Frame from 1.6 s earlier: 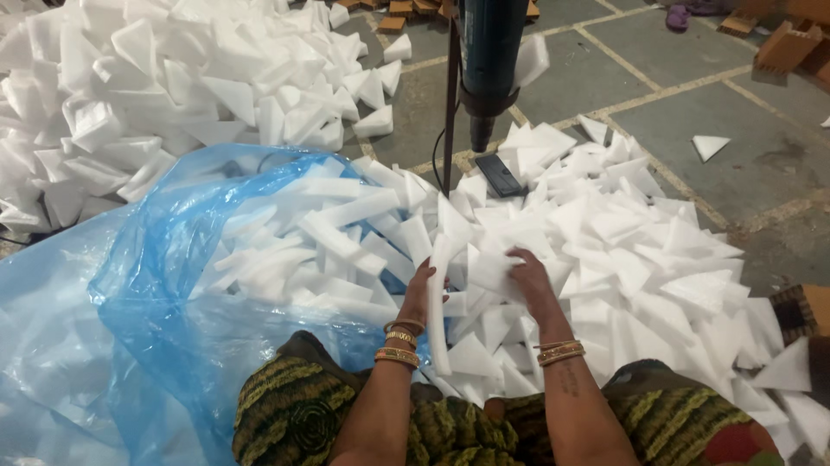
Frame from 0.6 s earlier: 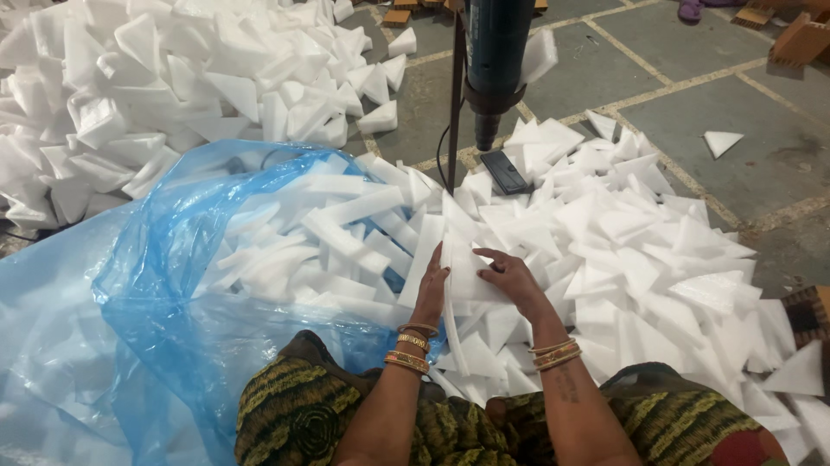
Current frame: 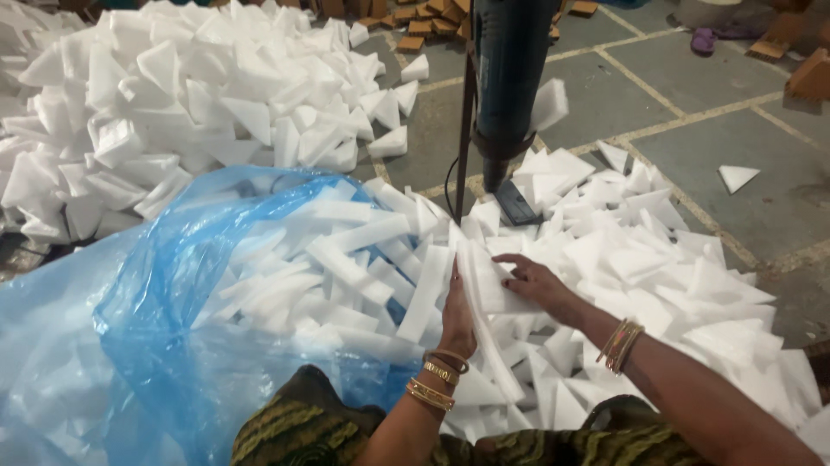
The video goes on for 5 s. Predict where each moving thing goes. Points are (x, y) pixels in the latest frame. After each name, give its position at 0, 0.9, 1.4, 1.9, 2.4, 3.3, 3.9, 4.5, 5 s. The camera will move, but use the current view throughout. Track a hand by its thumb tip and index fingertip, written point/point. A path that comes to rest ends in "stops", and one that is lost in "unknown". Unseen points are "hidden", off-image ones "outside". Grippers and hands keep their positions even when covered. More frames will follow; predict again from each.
white foam strip: (480, 320) (482, 313) (482, 336) (445, 305) (450, 313) (466, 319) (484, 342) (494, 343) (497, 343)
white foam triangle: (495, 285) (503, 276) (492, 295) (479, 321) (480, 330) (496, 340) (515, 363) (523, 367) (527, 367)
white foam triangle: hidden hidden hidden hidden (610, 328) (537, 276) (519, 286) (525, 311) (528, 313)
left hand: (461, 277)/(462, 256) (470, 267)/(473, 246) (462, 287)/(459, 262) (438, 289)/(444, 280) (443, 294)/(447, 285) (463, 296)/(461, 285) (484, 320)/(477, 301) (490, 318)/(485, 292) (494, 319)/(490, 294)
right hand: (505, 284)/(494, 261) (511, 274)/(501, 248) (509, 297)/(499, 263) (548, 311)/(543, 283) (596, 362)/(606, 342) (585, 273)/(579, 263) (531, 298)/(529, 276) (536, 305)/(525, 287) (539, 307)/(526, 286)

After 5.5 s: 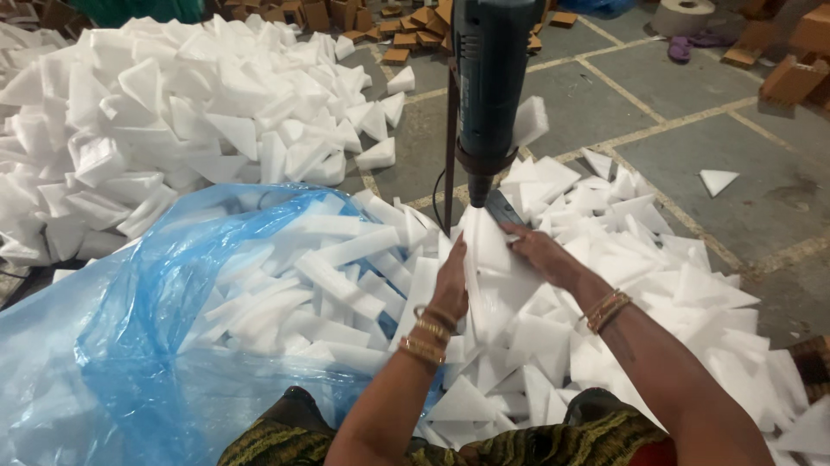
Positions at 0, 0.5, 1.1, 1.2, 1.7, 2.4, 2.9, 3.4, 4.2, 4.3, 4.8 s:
white foam strip: (471, 278) (462, 311) (469, 341) (469, 342) (462, 347) (502, 332) (511, 338) (524, 339) (516, 312) (511, 295) (488, 261)
white foam triangle: (499, 298) (491, 332) (498, 366) (498, 368) (491, 378) (463, 355) (479, 338) (494, 345) (486, 321) (482, 303) (463, 277)
white foam triangle: (495, 249) (486, 279) (499, 312) (499, 315) (498, 320) (476, 286) (503, 287) (512, 309) (506, 284) (500, 268) (480, 240)
left hand: (460, 244)/(471, 230) (453, 286)/(455, 263) (479, 325)/(461, 286) (480, 328)/(463, 290) (463, 321)/(466, 293) (447, 315)/(470, 307) (474, 325)/(452, 284) (491, 338)/(477, 293) (483, 308)/(474, 271) (477, 285)/(469, 252) (455, 254)/(452, 224)
right hand: (513, 246)/(497, 228) (496, 272)/(482, 247) (496, 307)/(482, 265) (496, 311)/(483, 266) (505, 286)/(496, 257) (524, 275)/(511, 256) (528, 273)/(527, 247) (507, 289)/(492, 280) (502, 262)/(486, 261) (497, 243)/(483, 243) (478, 219)/(465, 215)

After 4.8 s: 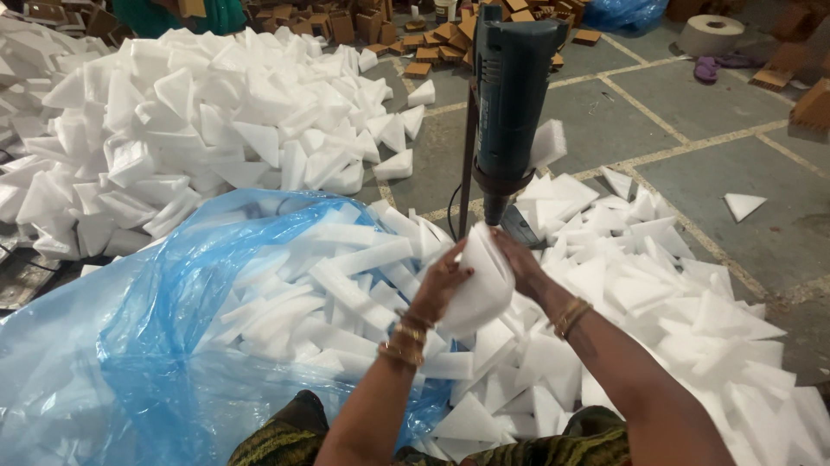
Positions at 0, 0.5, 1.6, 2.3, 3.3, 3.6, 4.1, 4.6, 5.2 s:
white foam strip: (503, 278) (519, 338) (489, 331) (493, 329) (527, 332) (519, 275) (512, 309) (526, 351) (530, 370)
white foam triangle: (477, 293) (490, 348) (466, 337) (459, 332) (498, 341) (490, 284) (485, 319) (500, 360) (499, 369)
white foam triangle: (497, 256) hidden (477, 298) (479, 297) (516, 306) (509, 252) hidden hidden hidden
left hand: (471, 270)/(469, 239) (486, 332)/(481, 291) (459, 334)/(441, 283) (447, 326)/(437, 288) (492, 336)/(482, 293) (482, 272)/(475, 238) (483, 311)/(470, 271) (504, 355)/(479, 301) (510, 387)/(495, 308)
right hand: (495, 236)/(482, 231) (500, 291)/(484, 274) (488, 322)/(487, 296) (490, 338)/(490, 295) (511, 285)/(500, 277) (507, 232)/(495, 226) (491, 262)/(472, 254) (498, 286)/(471, 280) (507, 275)/(479, 293)

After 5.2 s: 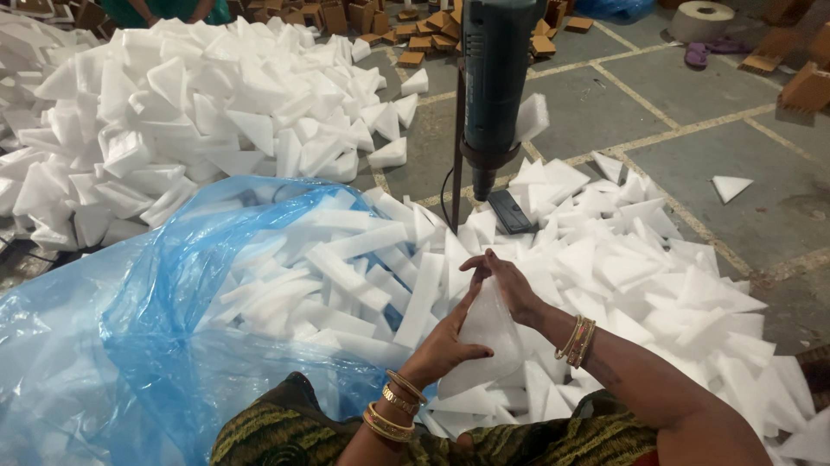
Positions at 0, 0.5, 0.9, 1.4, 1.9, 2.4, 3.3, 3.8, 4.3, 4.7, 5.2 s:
white foam strip: (514, 343) (498, 321) (505, 324) (518, 311) (357, 160) (208, 21) hidden hidden hidden hidden hidden
white foam triangle: (484, 343) (472, 319) (479, 323) (491, 307) (340, 159) (196, 17) hidden hidden hidden hidden hidden
white foam strip: (420, 299) (420, 299) (420, 299) (420, 299) (420, 299) (420, 299) (420, 299) (420, 299) (389, 303) (385, 298) (371, 278)
white foam triangle: hidden hidden hidden hidden hidden hidden hidden hidden hidden (477, 362) (474, 339)
left hand: (492, 357)/(478, 283) (446, 344)/(443, 291) (444, 350)/(446, 303) (447, 333)/(445, 309) (390, 307)/(390, 287) (382, 261)/(364, 248) (474, 427)/(462, 392) (461, 345)/(449, 337) (407, 334)/(387, 329) (413, 334)/(398, 327) (397, 305)/(385, 298)
right hand: (490, 251)/(464, 271) (517, 234)/(495, 259) (528, 235)/(511, 265) (552, 228)/(528, 256) (513, 309)/(518, 315) (548, 326)/(550, 314) (603, 409)/(626, 364) (594, 307)/(602, 287) (527, 279)/(530, 262) (483, 341)/(491, 327) (486, 324)/(489, 314)

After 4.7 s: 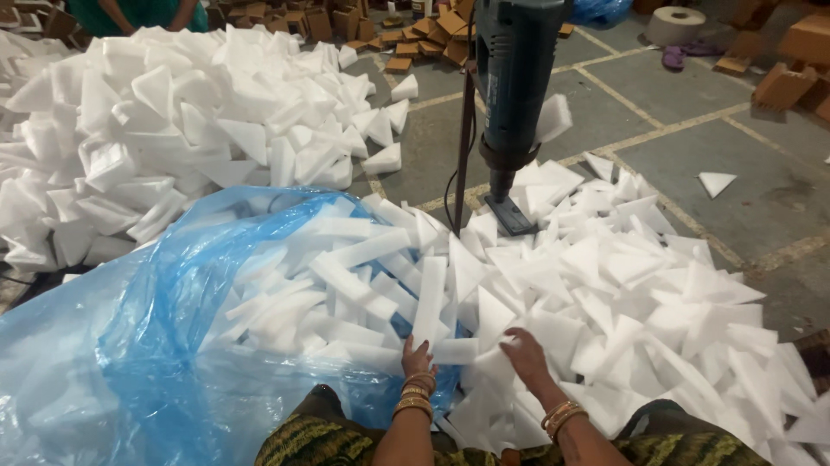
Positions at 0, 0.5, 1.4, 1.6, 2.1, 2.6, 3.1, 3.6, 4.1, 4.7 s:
white foam strip: (429, 303) (418, 283) (464, 378) (473, 382) (480, 373) (475, 367) (479, 365) (485, 336) (495, 245) (489, 330)
white foam triangle: (495, 362) (493, 340) (469, 317) (465, 318) (497, 322) (492, 328) (494, 325) (493, 307) (509, 229) (493, 292)
left hand: (429, 338)/(412, 332) (411, 309)/(399, 303) (428, 291)/(430, 276) (449, 294)/(460, 289) (449, 303)/(451, 291) (459, 302)/(463, 287) (462, 302)/(464, 285) (457, 284)/(468, 270) (469, 197)/(488, 193) (464, 278)/(464, 256)
right hand: (501, 342)/(507, 327) (505, 324)/(506, 314) (490, 336)/(478, 314) (490, 330)/(478, 311) (504, 311)/(500, 305) (499, 317)/(488, 294) (497, 315)/(489, 295) (500, 299)/(493, 278) (512, 215)/(502, 199) (496, 282)/(488, 263)

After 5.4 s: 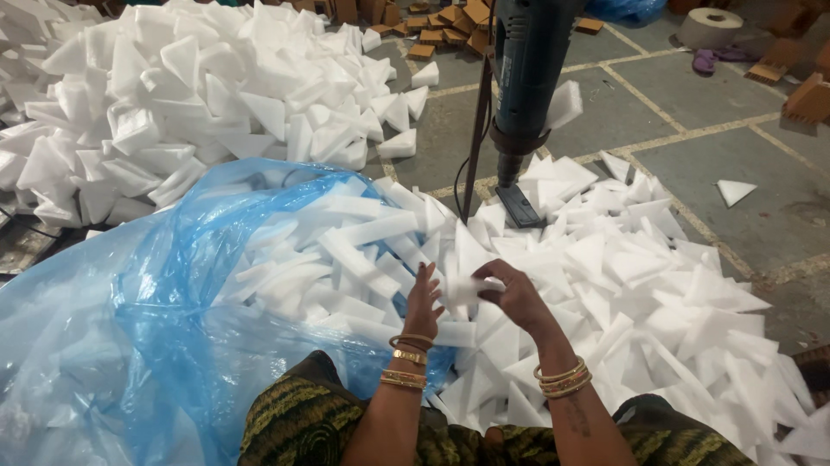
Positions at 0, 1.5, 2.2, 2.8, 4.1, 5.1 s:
white foam strip: (453, 287) (422, 299) (446, 322) (450, 323) (459, 326) (487, 251)
white foam triangle: (477, 286) (449, 321) (469, 340) (471, 345) (483, 350) (514, 271)
white foam triangle: hidden hidden (491, 299) (488, 295) (489, 298) (513, 224)
left hand: (421, 266)/(431, 264) (417, 273)/(417, 263) (448, 291)/(444, 280) (453, 290)/(449, 277) (462, 293)/(462, 274) (481, 211)/(491, 202)
right hand: (479, 295)/(474, 277) (542, 341)/(549, 336) (489, 316)/(485, 306) (499, 300)/(503, 275) (501, 301)/(492, 282) (529, 219)/(516, 202)

